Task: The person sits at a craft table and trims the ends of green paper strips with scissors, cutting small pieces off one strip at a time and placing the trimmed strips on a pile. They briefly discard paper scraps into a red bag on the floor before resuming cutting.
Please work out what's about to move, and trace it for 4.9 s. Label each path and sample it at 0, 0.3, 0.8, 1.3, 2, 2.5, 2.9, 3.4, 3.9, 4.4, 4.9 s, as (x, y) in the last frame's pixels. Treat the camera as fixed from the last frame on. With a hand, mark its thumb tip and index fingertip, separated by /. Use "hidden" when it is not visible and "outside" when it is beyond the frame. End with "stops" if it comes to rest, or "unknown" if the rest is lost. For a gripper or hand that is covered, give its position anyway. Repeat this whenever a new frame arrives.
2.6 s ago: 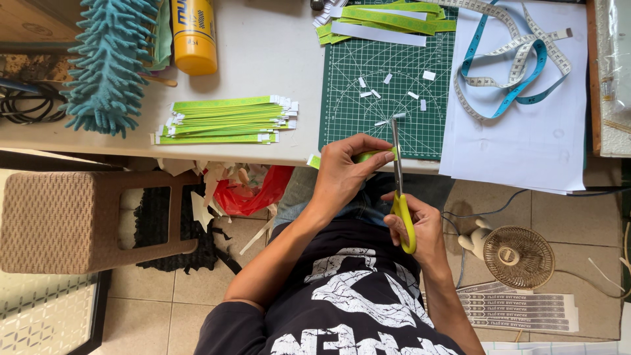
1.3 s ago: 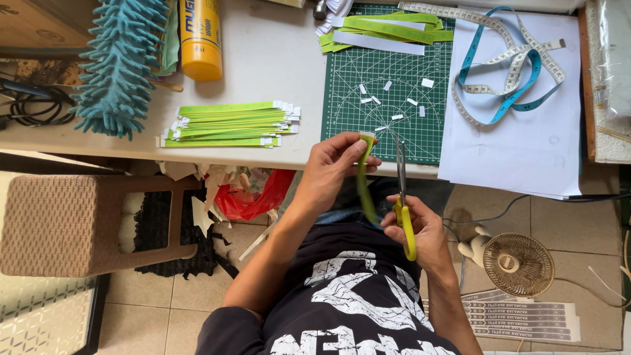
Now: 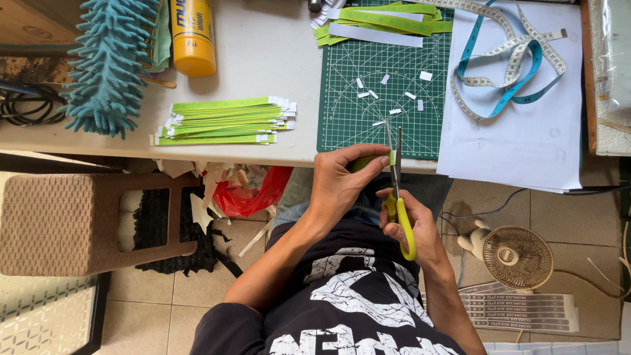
yellow-handled scissors: (397, 193) (397, 193) (396, 192) (394, 191) (392, 187) (409, 185) (413, 191) (390, 187) (397, 188) (395, 188) (401, 189)
green paper strip: (363, 163) (362, 162) (361, 161) (358, 158) (362, 155) (373, 15) (373, 24) stops
green paper strip: hidden hidden hidden hidden hidden hidden hidden (231, 105) (247, 103) (313, 96) (339, 139)
left hand: (385, 159)/(387, 147) (383, 159)/(387, 149) (382, 158)/(385, 148) (379, 156)/(382, 146) (380, 152)/(383, 144) (400, 3)/outside (350, 7)/outside (263, 107)/(263, 97) (266, 95)/(265, 93) (329, 95)/(332, 90) (353, 129)/(365, 138)
right hand: (387, 228)/(378, 195) (388, 227)/(378, 197) (384, 226)/(379, 199) (379, 224)/(377, 201) (380, 212)/(378, 200) (394, 208)/(390, 193) (400, 213)/(396, 198) (381, 214)/(376, 197) (385, 215)/(381, 197) (381, 214)/(378, 197) (390, 216)/(383, 196)

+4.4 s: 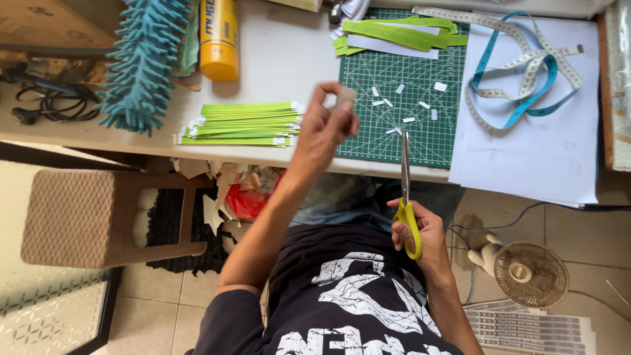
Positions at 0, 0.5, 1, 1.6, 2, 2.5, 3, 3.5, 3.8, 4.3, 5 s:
yellow-handled scissors: (406, 196) (413, 197) (411, 204) (411, 203) (410, 203) (409, 203) (409, 203) (408, 201) (405, 200) (411, 194) (492, 197)
green paper strip: (330, 104) (354, 145) (379, 166) (379, 172) (379, 173) (378, 173) (377, 171) (375, 169) (374, 166) (374, 165) (401, 201)
left hand: (346, 103)/(349, 98) (368, 136)/(379, 145) (400, 167)/(403, 154) (401, 172)/(404, 160) (402, 173)/(404, 161) (401, 174)/(403, 161) (398, 171)/(403, 159) (397, 168)/(398, 157) (394, 165)/(397, 155) (394, 165)/(397, 155) (373, 196)/(370, 193)
right hand: (392, 221)/(389, 205) (400, 223)/(394, 203) (401, 241)/(390, 202) (398, 237)/(392, 200) (397, 237)/(392, 201) (396, 235)/(392, 205) (393, 235)/(391, 208) (392, 231)/(392, 208) (389, 228)/(390, 207) (393, 218)/(392, 202) (447, 216)/(466, 190)

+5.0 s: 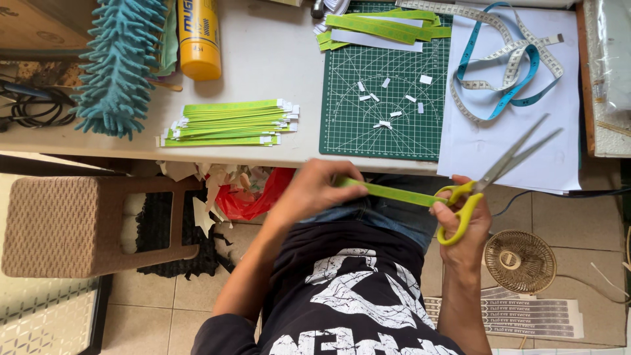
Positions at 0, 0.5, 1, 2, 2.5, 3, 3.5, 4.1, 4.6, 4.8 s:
yellow-handled scissors: (480, 185) (411, 191) (397, 196) (398, 197) (397, 196) (395, 195) (393, 195) (396, 193) (404, 188) (407, 186)
green paper strip: (391, 193) (353, 145) (360, 165) (362, 169) (361, 168) (358, 166) (355, 165) (358, 163) (347, 111) (362, 25)
left hand: (363, 190)/(360, 186) (361, 145)/(367, 140) (383, 160)/(385, 144) (387, 166)/(388, 151) (384, 165)/(386, 151) (382, 163)/(384, 149) (381, 160)/(381, 147) (383, 160)/(384, 147) (358, 108)/(360, 99) (390, 26)/(388, 19)
right hand: (437, 207)/(455, 180) (397, 226)/(392, 194) (390, 234)/(378, 199) (387, 231)/(380, 198) (383, 228)/(379, 200) (380, 229)/(379, 203) (379, 228)/(379, 206) (381, 222)/(381, 204) (387, 212)/(387, 198) (390, 210)/(390, 196)

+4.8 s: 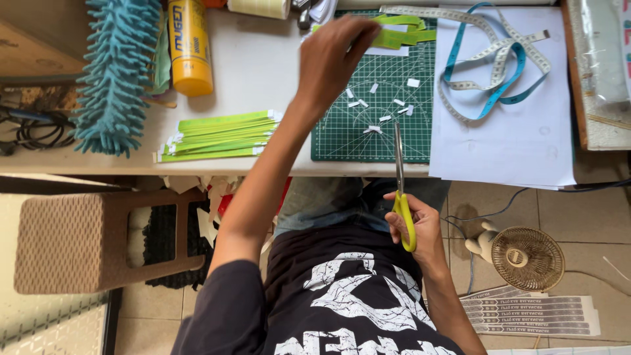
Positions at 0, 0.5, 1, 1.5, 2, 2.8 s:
yellow-handled scissors: (400, 188) (405, 192) (396, 192) (392, 194) (393, 194) (383, 200)
green paper strip: (345, 35) (360, 35) stops
green paper strip: hidden hidden hidden (235, 121) (250, 116) (344, 169)
left hand: (372, 34)/(370, 27) (309, 51)/(309, 41) (263, 117)/(261, 114) (266, 121)/(264, 115) (277, 105)/(277, 101) (365, 163)/(368, 153)
right hand: (385, 213)/(385, 199) (392, 216)/(389, 199) (386, 220)/(378, 197) (384, 221)/(376, 198) (381, 222)/(377, 199) (376, 237)/(367, 203)

